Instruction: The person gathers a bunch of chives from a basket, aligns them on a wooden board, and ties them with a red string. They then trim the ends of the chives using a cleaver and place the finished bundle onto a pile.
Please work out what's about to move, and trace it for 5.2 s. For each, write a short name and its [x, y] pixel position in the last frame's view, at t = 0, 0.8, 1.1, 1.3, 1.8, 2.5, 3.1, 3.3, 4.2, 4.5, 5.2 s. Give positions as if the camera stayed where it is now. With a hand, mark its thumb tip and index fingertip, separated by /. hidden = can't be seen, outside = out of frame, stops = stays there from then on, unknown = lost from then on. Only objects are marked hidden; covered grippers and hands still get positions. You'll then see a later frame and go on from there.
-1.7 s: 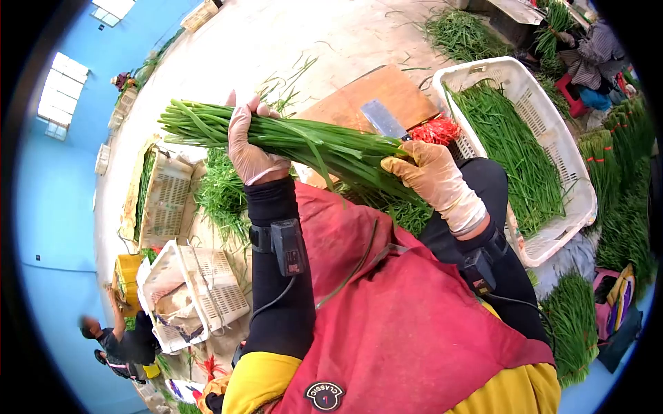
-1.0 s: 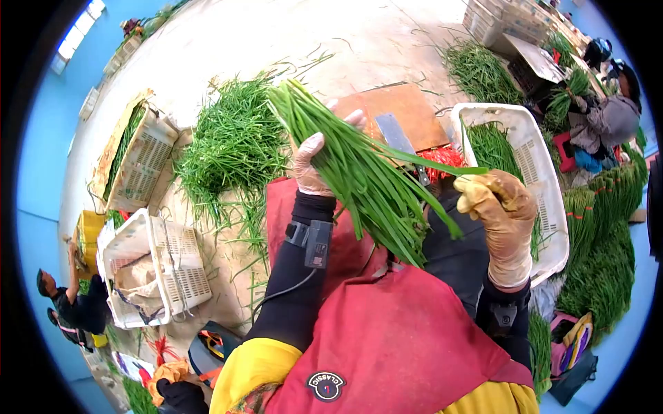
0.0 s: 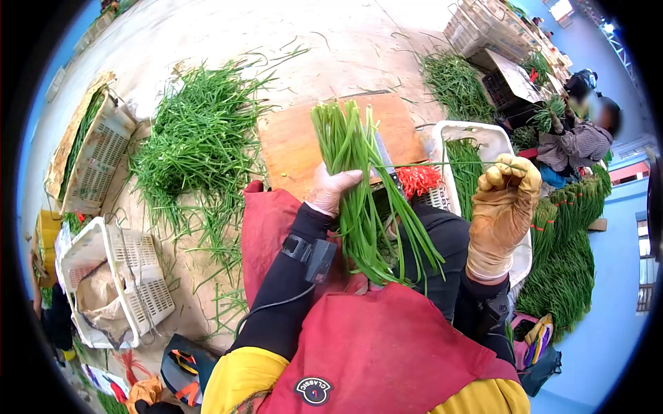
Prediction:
bunch of green chives: [360, 186] [354, 186] [350, 184] [351, 185] [357, 182] [336, 160] [417, 165] [395, 183] [352, 283] [368, 273] [357, 279]
left hand: [359, 169]/[361, 153] [354, 167]/[353, 149] [355, 168]/[353, 152] [357, 170]/[356, 154] [362, 174]/[362, 155] [341, 146]/[347, 120] [427, 186]/[446, 140] [400, 212]/[416, 168] [350, 292]/[361, 272] [364, 296]/[370, 273] [364, 293]/[370, 270]
right hand: [538, 180]/[517, 162] [400, 185]/[394, 185] [373, 183]/[371, 168] [373, 176]/[372, 165] [377, 174]/[378, 168] [416, 186]/[417, 184] [537, 165]/[532, 166] [494, 227]/[490, 218] [438, 250]/[421, 233] [463, 225]/[440, 196] [390, 225]/[381, 214]

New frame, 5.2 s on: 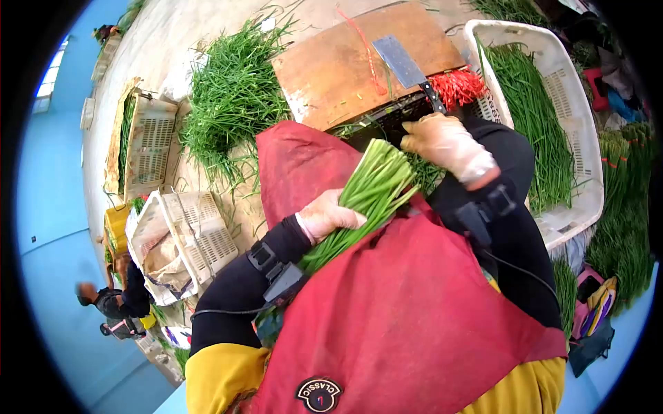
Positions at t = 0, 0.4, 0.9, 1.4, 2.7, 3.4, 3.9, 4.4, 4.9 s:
bunch of green chives: [360, 202] [363, 207] [364, 202] [366, 201] [356, 190] [362, 184] [377, 166] [447, 97] [440, 15]
left hand: [366, 217]/[381, 191] [367, 223]/[383, 198] [368, 221]/[382, 198] [371, 221]/[385, 197] [356, 210]/[371, 181] [365, 206]/[375, 178] [386, 183]/[400, 184] [451, 143]/[427, 35] [391, 30]/outside
right hand: [399, 135]/[391, 124] [381, 152]/[370, 144] [430, 127]/[423, 126] [394, 151]/[394, 146] [424, 144]/[422, 140] [407, 148]/[393, 122] [405, 144]/[372, 105] [471, 50]/[464, 31] outside

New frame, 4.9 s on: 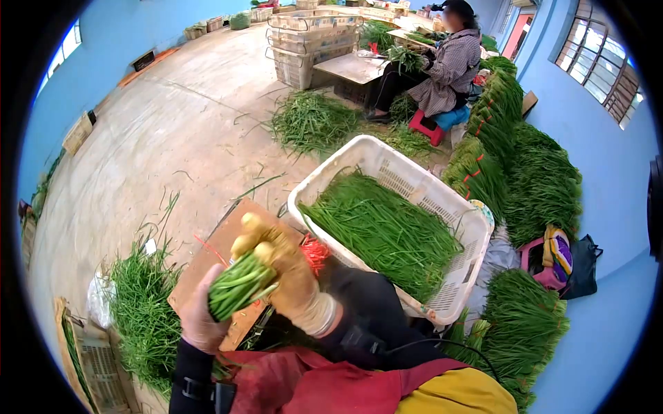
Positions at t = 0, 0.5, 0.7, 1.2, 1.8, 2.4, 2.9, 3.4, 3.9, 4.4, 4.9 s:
bunch of green chives: [240, 287] [157, 277] [192, 278] [223, 291] [225, 290] [225, 292] [227, 297] [228, 297] [221, 295] stops
cleaver with black handle: [260, 269] [260, 269] [260, 269] [260, 269] [265, 275] [275, 238] stops
single red string: [214, 252] [214, 252] [224, 282] [242, 282] [254, 284] stops
left hand: [225, 299]/[213, 266] [161, 290]/[142, 269] [175, 289]/[163, 262] [237, 278]/[217, 249] [239, 276]/[215, 249] [238, 277]/[214, 249] [236, 276]/[212, 251] [237, 277]/[213, 252] [228, 271]/[210, 249] [200, 324]/[203, 327] [201, 307]/[202, 315]
right hand: [260, 245]/[252, 218] [251, 292]/[248, 279] [246, 291]/[247, 284] [259, 286]/[261, 280] [279, 279]/[266, 254] [285, 243]/[280, 226] [229, 244]/[227, 239] [230, 237]/[233, 241] [254, 305]/[253, 303] [225, 272]/[213, 261] unknown

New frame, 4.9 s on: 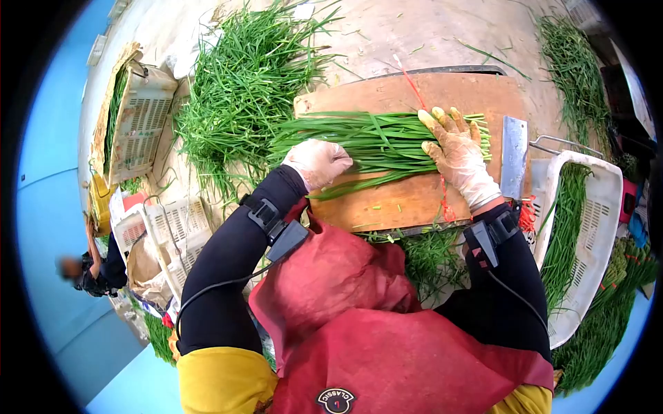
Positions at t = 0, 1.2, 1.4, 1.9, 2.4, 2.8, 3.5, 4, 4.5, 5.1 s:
left hand: [350, 160]/[340, 166] [361, 171]/[348, 165] [359, 170]/[348, 168] [360, 168]/[352, 163] [360, 177]/[353, 170] [369, 186]/[363, 178] [375, 175]/[364, 174] [381, 166]/[370, 178] [373, 144]/[364, 163] [451, 179]/[479, 112]

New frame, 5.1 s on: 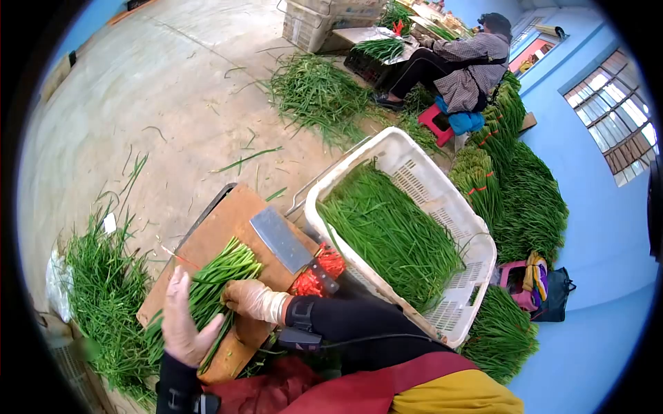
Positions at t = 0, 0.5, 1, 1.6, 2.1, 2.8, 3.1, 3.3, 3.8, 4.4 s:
left hand: [214, 317]/[183, 277] [237, 307]/[209, 271] [234, 301]/[212, 272] [233, 303]/[205, 273] [240, 302]/[210, 267] [245, 299]/[212, 262] [259, 301]/[221, 266] [261, 304]/[228, 269] [267, 305]/[237, 270] unknown
right hand: [229, 302]/[227, 300] [233, 295]/[231, 292] [245, 286]/[236, 286] [233, 243]/[224, 228] [167, 410]/[162, 405] [368, 237]/[366, 223] [335, 226]/[342, 209] [331, 230]/[333, 219] [328, 223]/[328, 221] [413, 252]/[417, 238]

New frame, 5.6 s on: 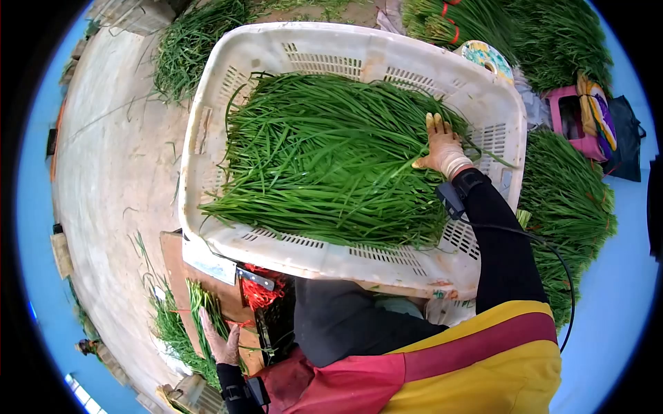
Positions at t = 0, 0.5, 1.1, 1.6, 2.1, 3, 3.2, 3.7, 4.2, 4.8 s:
single chive leaf: hidden hidden hidden hidden hidden hidden hidden [315, 173] [308, 252] [266, 308]
right hand: [419, 160]/[432, 111] [418, 154]/[432, 106] [423, 146]/[432, 111] [422, 147]/[434, 115] [435, 119]/[442, 84] [357, 164]/[357, 150] [355, 166]/[359, 151] [358, 192]/[353, 182] [346, 217]/[342, 207] [335, 201]/[334, 196]

